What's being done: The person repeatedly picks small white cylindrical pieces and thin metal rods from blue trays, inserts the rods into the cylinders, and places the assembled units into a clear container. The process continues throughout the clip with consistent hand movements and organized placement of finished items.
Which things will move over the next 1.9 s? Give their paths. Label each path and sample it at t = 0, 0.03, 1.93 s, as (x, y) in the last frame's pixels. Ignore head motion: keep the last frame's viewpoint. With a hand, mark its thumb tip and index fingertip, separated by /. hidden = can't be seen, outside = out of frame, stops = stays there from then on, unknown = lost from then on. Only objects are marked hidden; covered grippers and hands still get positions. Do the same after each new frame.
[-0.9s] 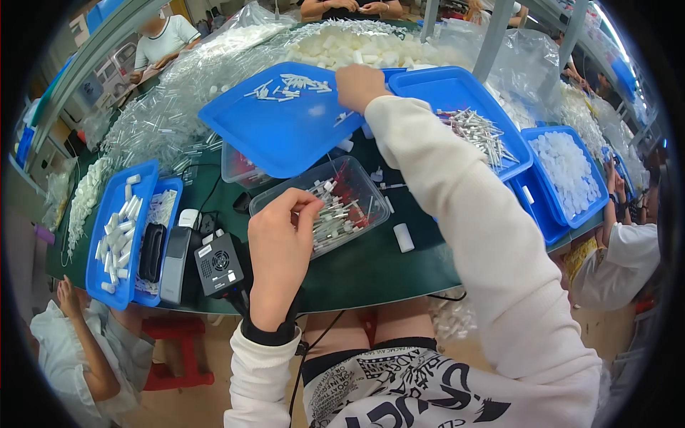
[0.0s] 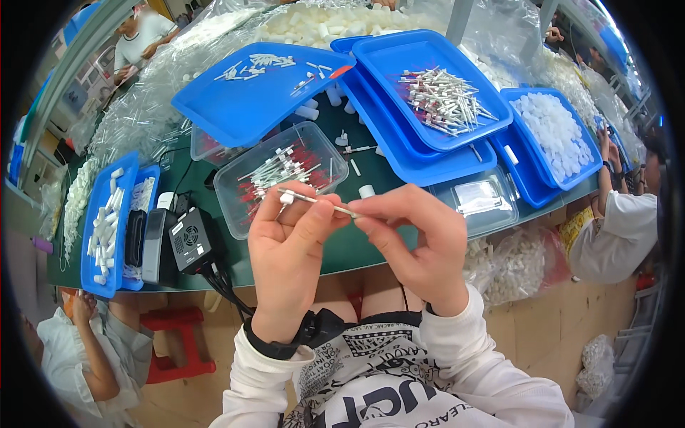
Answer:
left hand: (315, 208)/(305, 188) (319, 208)/(308, 188) (282, 188)/(282, 180)
right hand: (360, 221)/(358, 205) (362, 221)/(359, 206) (429, 61)/(435, 49)

